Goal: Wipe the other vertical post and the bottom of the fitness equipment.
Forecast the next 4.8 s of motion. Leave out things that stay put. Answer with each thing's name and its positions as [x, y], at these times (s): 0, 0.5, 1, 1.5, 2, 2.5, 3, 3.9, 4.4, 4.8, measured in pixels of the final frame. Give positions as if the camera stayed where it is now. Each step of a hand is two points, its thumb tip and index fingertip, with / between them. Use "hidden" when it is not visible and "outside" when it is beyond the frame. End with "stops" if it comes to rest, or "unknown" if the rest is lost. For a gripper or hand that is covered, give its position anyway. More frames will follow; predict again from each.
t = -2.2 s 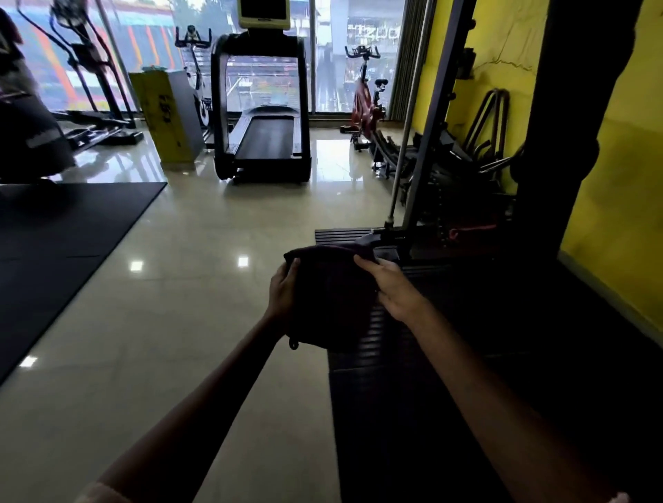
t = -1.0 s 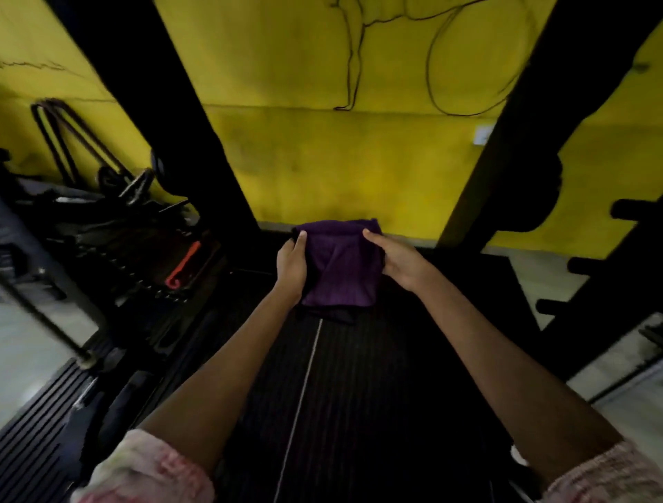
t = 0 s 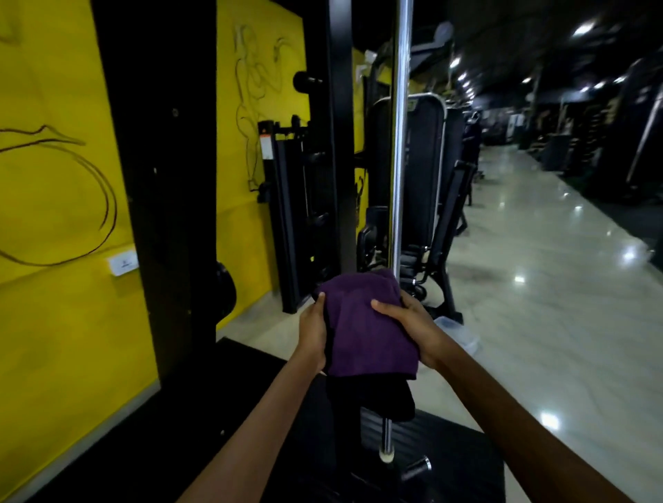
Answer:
purple cleaning cloth: [368, 330] [364, 148] [326, 131] [336, 124] [338, 131] [321, 39] [323, 56] outside outside [346, 50]
left hand: [326, 292]/[342, 296] [326, 209]/[315, 197] [330, 211]/[318, 210] [329, 208]/[326, 197] [336, 225]/[328, 214] [330, 207]/[326, 191] [329, 208]/[325, 191] [337, 227]/[324, 212] [329, 216]/[339, 219] [329, 221]/[339, 218]
right hand: [370, 300]/[372, 287] [370, 122]/[367, 122] [328, 145]/[315, 126] [337, 140]/[321, 121] [350, 144]/[328, 134] [321, 50]/[309, 27] [335, 52]/[312, 45] outside outside [349, 60]/[344, 44]

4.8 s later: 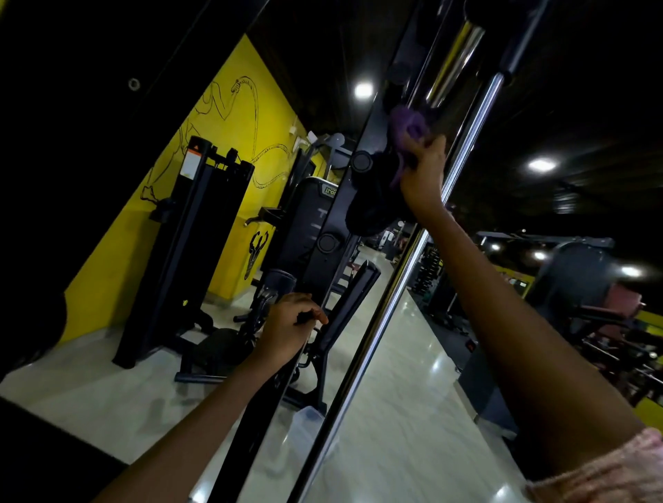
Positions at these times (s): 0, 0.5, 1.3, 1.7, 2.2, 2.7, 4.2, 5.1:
purple cleaning cloth: [399, 156] [349, 207] [388, 208] [378, 152] [377, 169] [388, 220] [327, 336] [282, 427]
left hand: [304, 317]/[323, 321] [311, 319]/[322, 323] [313, 318]/[321, 328] [312, 322]/[318, 328] [313, 322]/[316, 329] [308, 325]/[319, 328] [267, 397]/[273, 363] [242, 475]/[248, 422]
right hand: [399, 166]/[397, 148] [348, 205]/[347, 177] [389, 188]/[377, 169] [353, 124]/[337, 117] [352, 140]/[345, 144] [397, 216]/[388, 205] [333, 339]/[327, 311] [294, 410]/[293, 386]

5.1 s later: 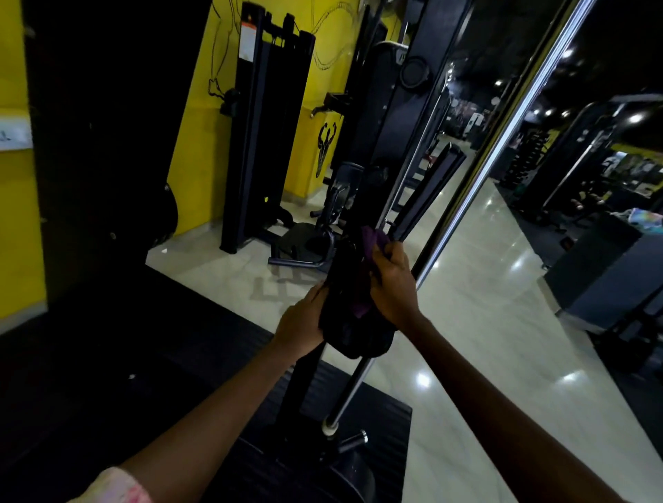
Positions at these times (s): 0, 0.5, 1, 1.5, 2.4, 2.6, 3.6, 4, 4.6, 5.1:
purple cleaning cloth: [363, 285] [356, 315] [347, 340] [338, 340] [262, 369] [252, 350] [317, 327] [309, 338] [276, 377] [298, 375]
left hand: [330, 319]/[332, 280] [316, 366]/[317, 325] [306, 323]/[310, 307] [359, 239]/[365, 250] [360, 241]/[358, 249] [360, 258]/[359, 253] [373, 259]/[362, 247] [364, 259]/[367, 249] [300, 335]/[315, 344] [325, 357]/[317, 347]
right hand: [373, 271]/[372, 252] [364, 295]/[351, 266] [352, 308]/[341, 275] [353, 308]/[337, 284] [265, 373]/[288, 359] [256, 348]/[273, 342] [307, 325]/[332, 324] [301, 336]/[322, 341] [277, 374]/[288, 384] [293, 367]/[303, 383]

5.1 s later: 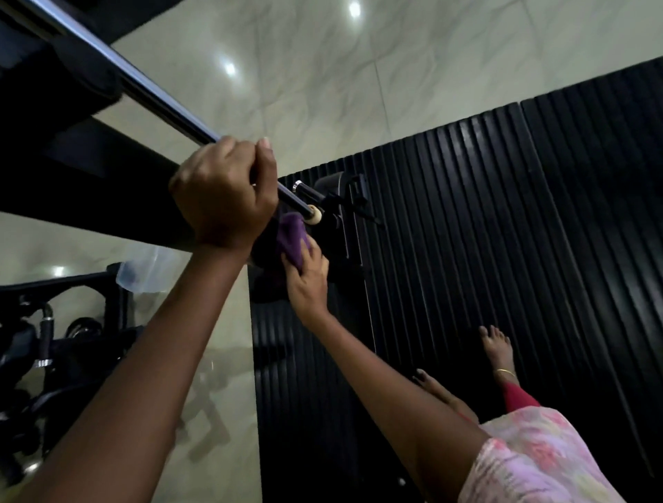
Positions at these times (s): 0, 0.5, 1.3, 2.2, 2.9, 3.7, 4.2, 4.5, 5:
purple cleaning cloth: [291, 244] [298, 244] [332, 268] [345, 266] [359, 276] [432, 240] outside hidden hidden
left hand: [250, 132]/[241, 171] [290, 229]/[299, 213] [294, 251]/[283, 226] [332, 259]/[330, 246] [333, 253]/[333, 251] [419, 215]/[423, 213] outside unknown
right hand: [287, 255]/[296, 232] [289, 246]/[288, 225] [334, 264]/[335, 256] [343, 273]/[343, 263] [359, 272]/[356, 269] [430, 256]/[462, 216] outside unknown

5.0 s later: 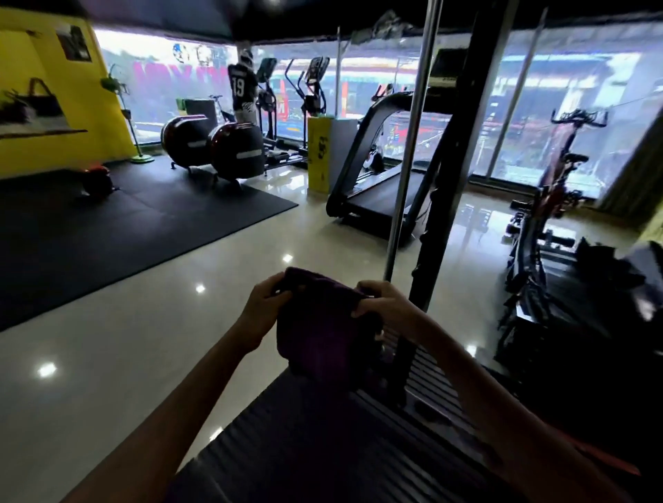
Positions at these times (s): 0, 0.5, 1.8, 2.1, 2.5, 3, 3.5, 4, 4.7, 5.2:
purple cleaning cloth: [325, 327] [367, 216] [414, 77] [473, 83] [465, 82] [449, 48] [502, 21] [478, 29] [454, 150] [442, 160]
left hand: [302, 284]/[310, 272] [373, 182]/[376, 183] [432, 79]/[437, 52] [429, 88]/[430, 50] [435, 100]/[434, 64] [435, 102]/[433, 65] [437, 103]/[434, 66] [437, 103]/[434, 69] [433, 102]/[434, 70] [424, 101]/[440, 73]
right hand: [352, 315]/[357, 304] [381, 197]/[377, 189] [421, 30]/[436, 21] [461, 89]/[485, 63] [458, 76]/[483, 50] [444, 9]/outside outside outside [445, 155]/[467, 139] [449, 122]/[471, 139]

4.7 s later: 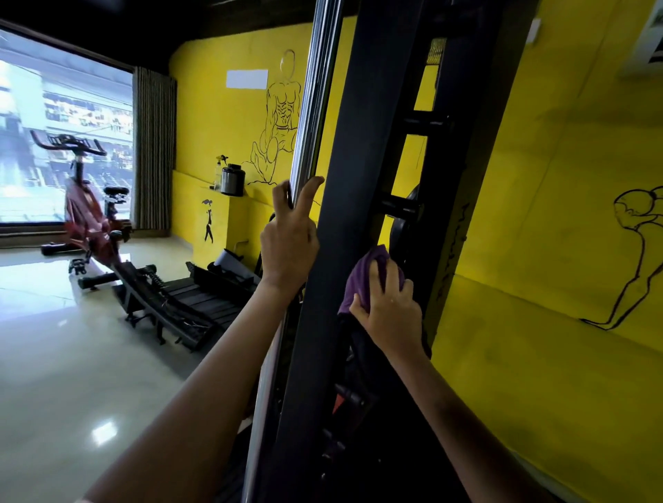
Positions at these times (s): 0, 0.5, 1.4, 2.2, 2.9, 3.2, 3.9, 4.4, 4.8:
purple cleaning cloth: [368, 285] [370, 305] [380, 316] [475, 468] outside outside [472, 461] [428, 470] outside
left hand: [300, 224]/[317, 179] [292, 225]/[309, 180] [306, 250]/[320, 226] [464, 446]/[462, 449] [506, 499]/[501, 497] [492, 472]/[489, 465] [446, 439]/[438, 441] [407, 472]/[406, 473] outside
right hand: [357, 296]/[379, 269] [371, 257]/[392, 269] [385, 271]/[397, 279] [484, 441]/[507, 417] outside [539, 501]/[533, 501] [483, 438]/[482, 442] [428, 447]/[424, 453] outside

